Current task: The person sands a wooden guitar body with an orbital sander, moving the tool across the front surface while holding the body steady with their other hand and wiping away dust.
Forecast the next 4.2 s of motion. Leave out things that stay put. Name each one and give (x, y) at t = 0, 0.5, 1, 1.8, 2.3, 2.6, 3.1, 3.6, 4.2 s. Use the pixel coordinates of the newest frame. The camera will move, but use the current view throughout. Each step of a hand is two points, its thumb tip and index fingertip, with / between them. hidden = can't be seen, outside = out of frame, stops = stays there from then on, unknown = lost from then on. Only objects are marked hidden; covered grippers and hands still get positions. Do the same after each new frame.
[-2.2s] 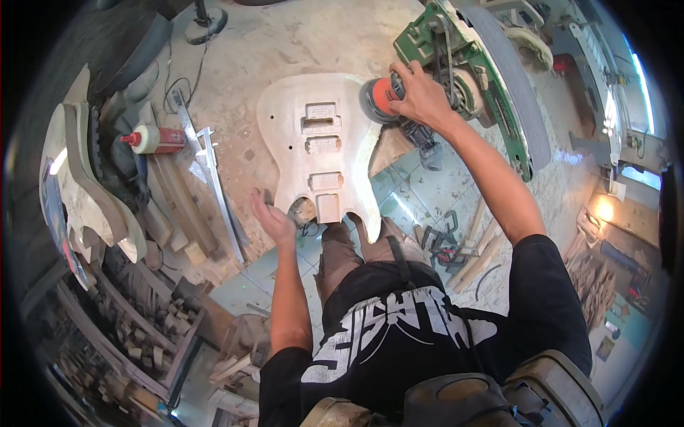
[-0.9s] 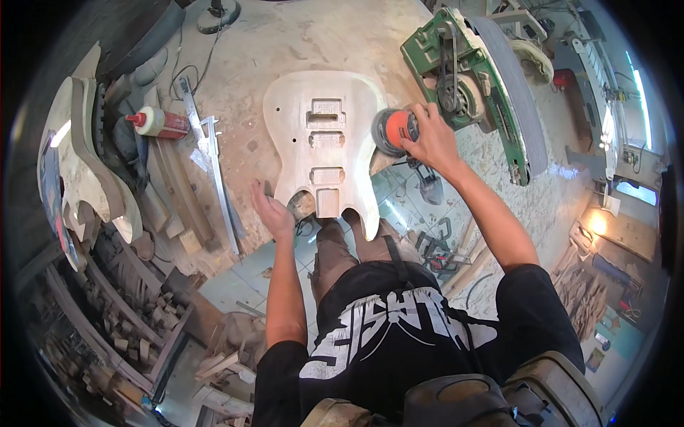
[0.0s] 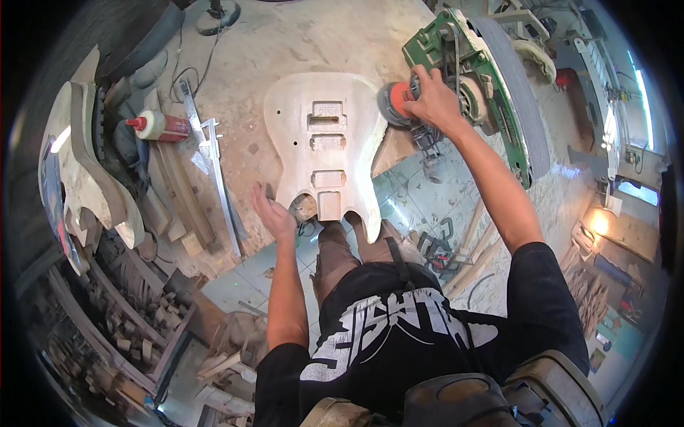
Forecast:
orange and black orbital sander: (401, 100) (386, 99) (367, 90) (343, 83) (418, 112) (445, 181) (462, 241) (461, 243) (460, 234)
left hand: (271, 201)/(262, 183) (270, 201)/(262, 183) (271, 202)/(264, 184) (274, 201)/(266, 182) (275, 199)/(268, 181) (275, 190)/(263, 177) (309, 183)/(280, 171) (298, 125)/(278, 105) (327, 96)/(301, 75)
right hand: (407, 100)/(412, 72) (394, 103)/(398, 69) (376, 90)/(373, 56) (353, 75)/(343, 46) (423, 105)/(427, 76) (448, 192)/(465, 162) (461, 251)/(484, 230) (461, 253)/(481, 233) (461, 246)/(478, 224)

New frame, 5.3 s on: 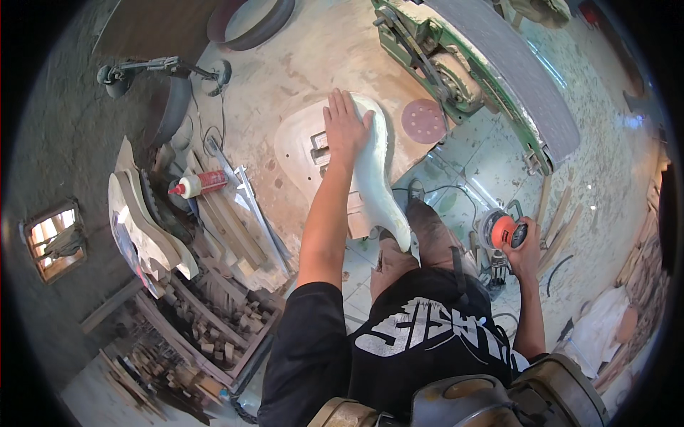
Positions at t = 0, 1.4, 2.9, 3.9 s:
orange and black orbital sander: (503, 232) (485, 266) (435, 199) (445, 185)
pale wooden guitar body with routed cavities: (331, 165) (335, 180) hidden (350, 172)
left hand: (371, 111)/(345, 91) (375, 197)/(372, 154) unknown
right hand: (506, 244)/(523, 219) (484, 277)/(509, 258) (446, 218)/(442, 188) (454, 198)/(452, 168)

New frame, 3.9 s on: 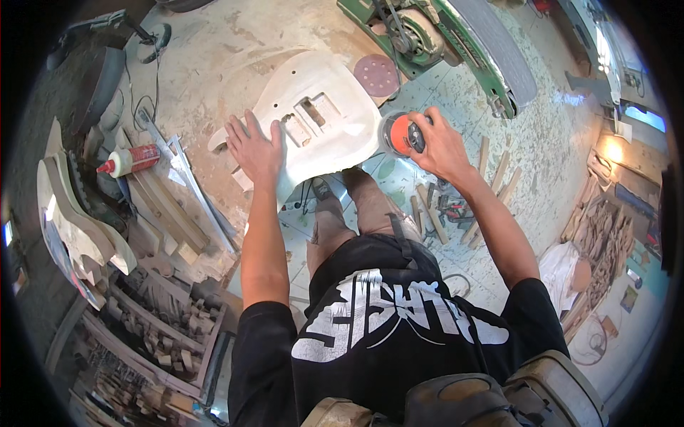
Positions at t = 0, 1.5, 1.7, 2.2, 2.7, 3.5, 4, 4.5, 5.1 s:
orange and black orbital sander: (402, 136) (394, 110) (392, 107) (388, 101) (383, 102) (405, 117) (398, 120) (385, 125) (378, 107)
right hand: (412, 148)/(409, 118) (404, 120)/(403, 91) (401, 114)/(401, 86) (399, 107)/(400, 78) (394, 109)/(393, 80) (412, 127)/(416, 97) (405, 128)/(409, 99) (395, 135)/(395, 105) (389, 113)/(388, 82)

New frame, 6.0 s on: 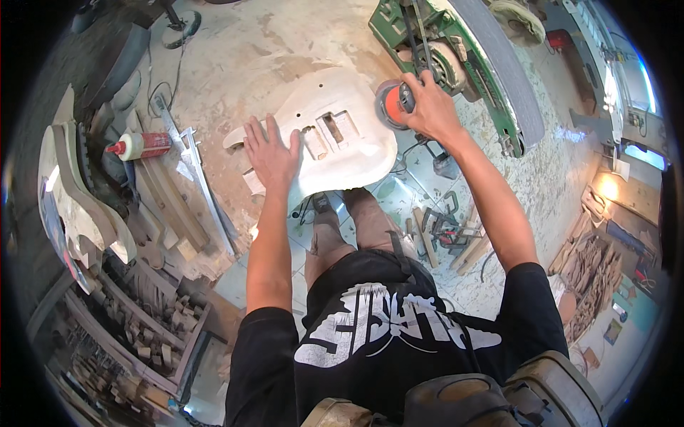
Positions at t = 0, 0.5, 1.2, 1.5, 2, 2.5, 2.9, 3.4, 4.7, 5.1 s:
orange and black orbital sander: (395, 105) (388, 101) (381, 103) (385, 94) (376, 92) (372, 81) (368, 74) (368, 74) (461, 209) (460, 203)
right hand: (401, 111)/(403, 81) (397, 108)/(396, 75) (392, 111)/(390, 76) (391, 100)/(391, 68) (387, 95)/(384, 61) (386, 82)/(379, 49) (380, 75)/(375, 43) (380, 72)/(375, 40) (461, 220)/(482, 199) (461, 214)/(483, 193)

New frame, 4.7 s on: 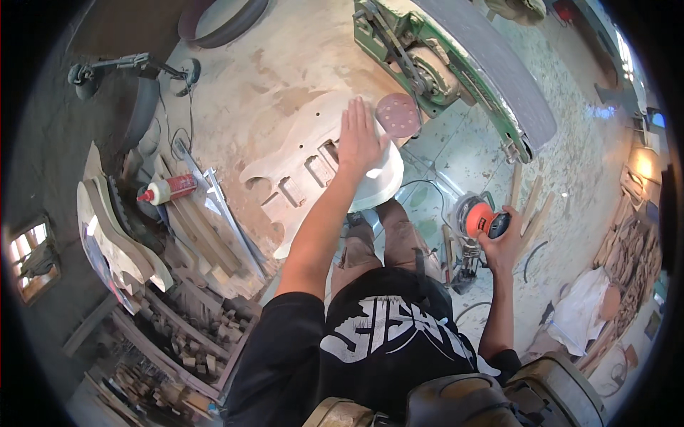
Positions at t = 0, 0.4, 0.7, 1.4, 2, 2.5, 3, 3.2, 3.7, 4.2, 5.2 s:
orange and black orbital sander: (481, 220) (480, 214) (477, 222) (475, 241) (471, 244) (449, 244) (400, 219) (395, 211) (396, 209) (382, 207) (358, 201)
pale wooden guitar body with routed cavities: (320, 169) (320, 169) (320, 169) (317, 164) (335, 172) (305, 162) (310, 163) stops
left hand: (387, 133)/(364, 103) (390, 197)/(395, 164) (384, 207)/(394, 180) (368, 200)/(356, 157) (344, 220)/(371, 197) (282, 205)/(313, 198) (287, 165)/(254, 162) (290, 162)/(254, 159) (292, 162)/(254, 159) unknown
right hand: (481, 232)/(503, 207) (482, 225)/(503, 202) (479, 233)/(502, 210) (476, 253)/(501, 233) (472, 256)/(498, 235) (453, 255)/(469, 230) (411, 234)/(408, 206) (409, 227)/(399, 201) (410, 229)/(394, 206) (402, 227)/(383, 205) (379, 221)/(356, 202)

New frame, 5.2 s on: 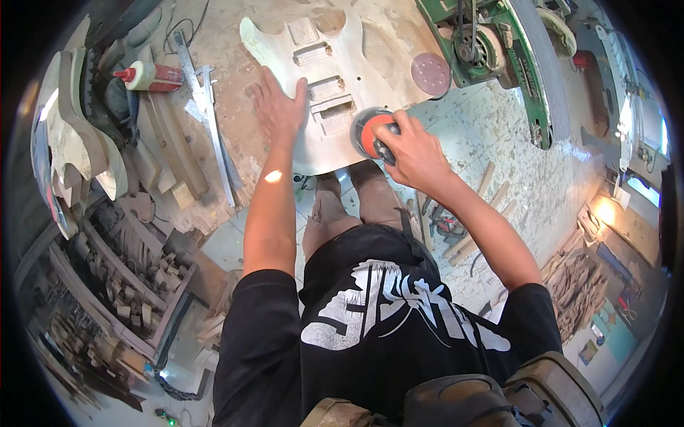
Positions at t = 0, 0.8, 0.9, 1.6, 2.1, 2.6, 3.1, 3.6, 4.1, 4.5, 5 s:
orange and black orbital sander: (378, 136) (352, 141) (372, 130) (393, 138) (406, 140) (410, 130) (391, 121) (383, 111) (402, 153) (397, 144) (406, 149)
right hand: (393, 163)/(380, 134) (369, 167)/(345, 144) (387, 155)/(372, 125) (407, 161)/(403, 132) (419, 162)/(413, 132) (419, 147)/(416, 115) (405, 135)/(397, 103) (395, 122)/(389, 88) (411, 176)/(407, 147) (409, 172)/(406, 143) (418, 171)/(415, 140)

